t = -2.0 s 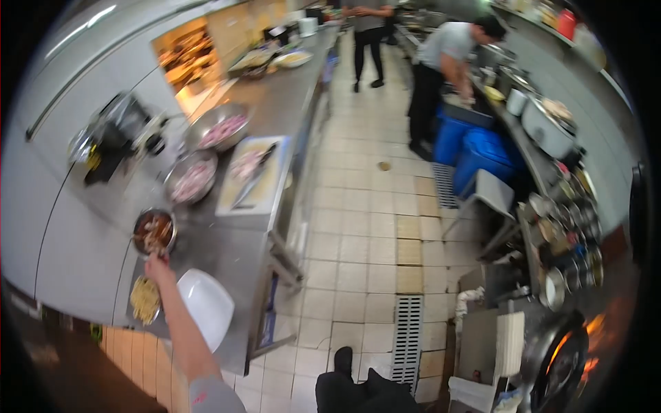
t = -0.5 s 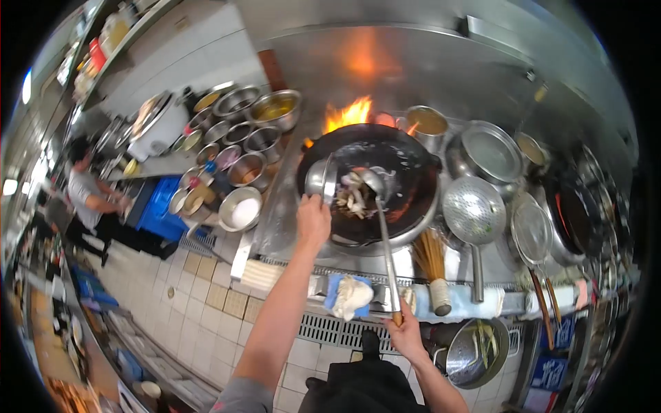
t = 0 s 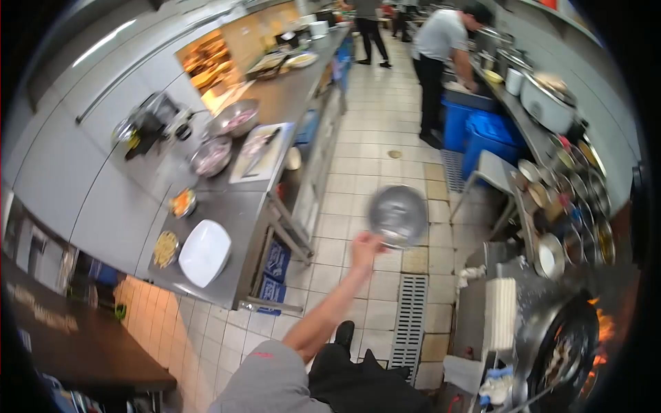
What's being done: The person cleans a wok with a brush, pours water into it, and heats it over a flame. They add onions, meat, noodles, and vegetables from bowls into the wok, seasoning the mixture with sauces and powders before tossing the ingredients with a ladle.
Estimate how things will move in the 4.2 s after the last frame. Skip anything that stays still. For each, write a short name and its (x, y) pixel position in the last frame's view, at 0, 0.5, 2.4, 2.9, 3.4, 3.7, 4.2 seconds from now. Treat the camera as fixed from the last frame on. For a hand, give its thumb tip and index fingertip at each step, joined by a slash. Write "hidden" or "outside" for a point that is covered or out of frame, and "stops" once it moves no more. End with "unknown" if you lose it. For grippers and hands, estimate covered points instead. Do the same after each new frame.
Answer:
small steel meat bowl: (374, 277) (219, 198) (210, 188) stops
small steel noodle bowl: (165, 249) (165, 249) (165, 248) (230, 262) (369, 280) (468, 280) (577, 369)
long steel ladle: hidden hidden hidden (546, 398) (544, 409) outside outside

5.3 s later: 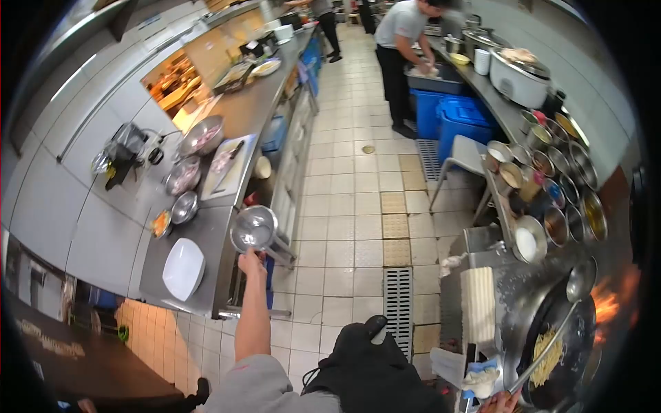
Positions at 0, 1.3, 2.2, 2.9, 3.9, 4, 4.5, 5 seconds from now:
long steel ladle: (554, 339) (556, 308) outside (544, 406) outside outside outside outside
black wok: (559, 346) (559, 346) (548, 353) (545, 355) (557, 346) stops
left hand: (254, 245)/(251, 249) (443, 315)/(447, 307) (528, 397)/(525, 387) (513, 397)/(510, 389) (516, 396)/(530, 390) (506, 396)/(521, 392) (466, 381)/(479, 380) (453, 366)/(462, 363)
right hand: (506, 395)/(504, 394) (507, 371)/(526, 359) outside outside outside outside outside outside

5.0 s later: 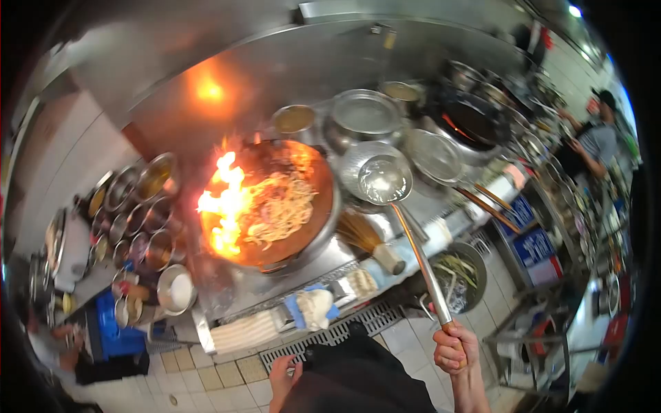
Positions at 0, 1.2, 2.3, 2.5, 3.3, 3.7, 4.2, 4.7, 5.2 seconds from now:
long steel ladle: (412, 243) (308, 205) (328, 231) (315, 230) (328, 227) (186, 243) (120, 248) (122, 248) (245, 236)
left hand: (299, 364)/(293, 358) (286, 392)/(275, 389) (292, 380)/(283, 374) (300, 379)/(292, 373) (254, 372)/(248, 365) (234, 348)/(228, 339) stops
right hand: (454, 327)/(432, 308) (345, 263)/(340, 239) (404, 285)/(392, 255) (382, 285)/(372, 257) (365, 307)/(364, 277) (219, 307)/(222, 280) (135, 271)/(137, 257) (140, 267)/(141, 265) (264, 333)/(271, 297)

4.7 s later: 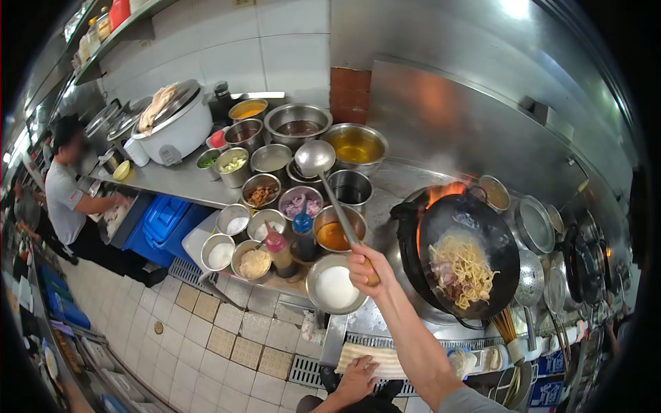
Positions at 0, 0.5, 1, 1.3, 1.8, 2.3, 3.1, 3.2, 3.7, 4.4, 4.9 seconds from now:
long steel ladle: (337, 206) (505, 298) (387, 237) (378, 233) (415, 251) (514, 303) (505, 332) (507, 332) (522, 316) (504, 316) (464, 337)
squeeze bottle with pink cap: (280, 252) (280, 252) (280, 252) (280, 252) (280, 251) (278, 261) (467, 311) (473, 312) (462, 325) (431, 302) (286, 256)
left hand: (375, 378)/(377, 363) (376, 379)/(379, 365) (371, 377)/(372, 365) (314, 332)/(306, 321) (292, 261)/(267, 253) (290, 259)/(267, 253) (466, 320)/(477, 294) (469, 321)/(478, 295) (446, 338)/(453, 313) (420, 319)/(409, 289) (299, 266)/(290, 242)
right hand: (357, 250)/(356, 246) (481, 382)/(496, 355) (397, 292)/(399, 265) (387, 274)/(389, 255) (437, 308)/(436, 301) (498, 378)/(506, 352) (485, 401)/(493, 377) (488, 399)/(495, 375) (507, 385)/(514, 362) (483, 388)/(494, 364) outside/(434, 398)

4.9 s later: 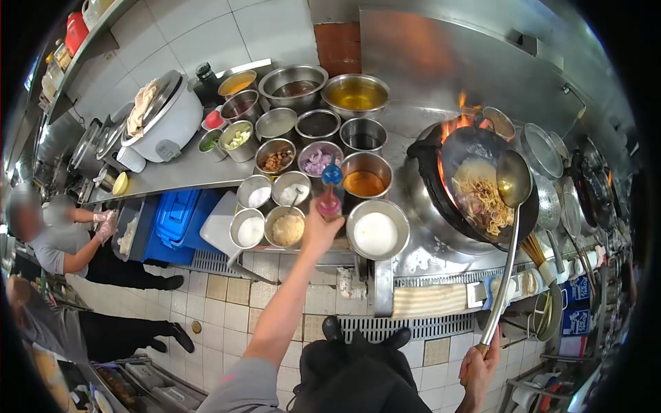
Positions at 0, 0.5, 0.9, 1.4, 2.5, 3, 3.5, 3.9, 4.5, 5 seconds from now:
long steel ladle: (510, 258) (479, 269) (470, 272) (381, 321) (355, 317) (342, 317) (335, 316) (323, 309) (448, 246) (520, 222)
small metal spoon: (295, 196) (290, 197) (285, 199) (273, 205) (279, 236) (238, 238) (251, 240) (238, 244) (278, 230) (278, 230)
left hand: (340, 219)/(325, 197) (287, 204)/(285, 213) (268, 201)/(269, 207) (243, 216)/(249, 219) (251, 244)/(256, 250) (218, 258)/(223, 263) (230, 251)/(233, 257) (208, 258)/(217, 264) (263, 225)/(246, 214) (343, 196)/(330, 179)
right hand: (474, 351)/(494, 323) (434, 372)/(461, 344) (426, 382)/(452, 353) outside/(406, 391) outside/(385, 382) (369, 412)/(373, 377) outside/(369, 383) (355, 409)/(356, 375) (434, 395)/(436, 351) (498, 272)/(503, 264)

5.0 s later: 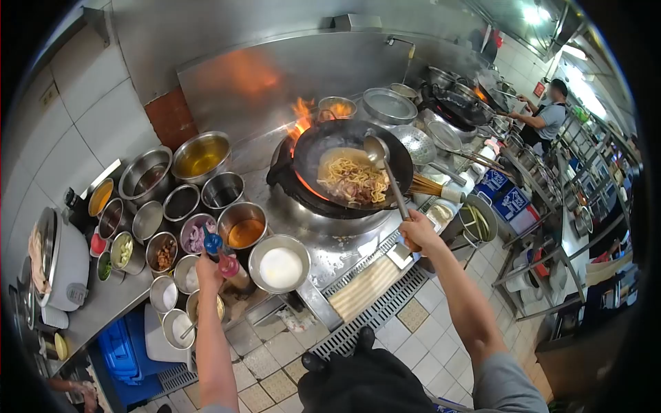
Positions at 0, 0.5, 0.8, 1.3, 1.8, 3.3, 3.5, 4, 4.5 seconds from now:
long steel ladle: (391, 179) (398, 184) (417, 167) (431, 184) (433, 182) (408, 180) (402, 178) (382, 171) (426, 166)
dark squeeze bottle with blue cap: (214, 247) (174, 244) (215, 222) (362, 196) (373, 193) (178, 244) (196, 248) (211, 258) (257, 234)
left hand: (231, 255)/(213, 247) (185, 245)/(173, 237) (223, 210)/(192, 200) (375, 204)/(363, 181) (388, 194)/(381, 171) (189, 227)/(175, 222) (207, 240)/(195, 232) (211, 264)/(195, 247) (358, 283)/(337, 274)
right hand: (400, 228)/(400, 220) (416, 206)/(417, 208) (437, 207)/(428, 195) (458, 218)/(443, 207) (460, 221)/(445, 208) (439, 205)/(439, 207) (440, 213)/(430, 208) (423, 201)/(413, 191) (473, 202)/(463, 185)

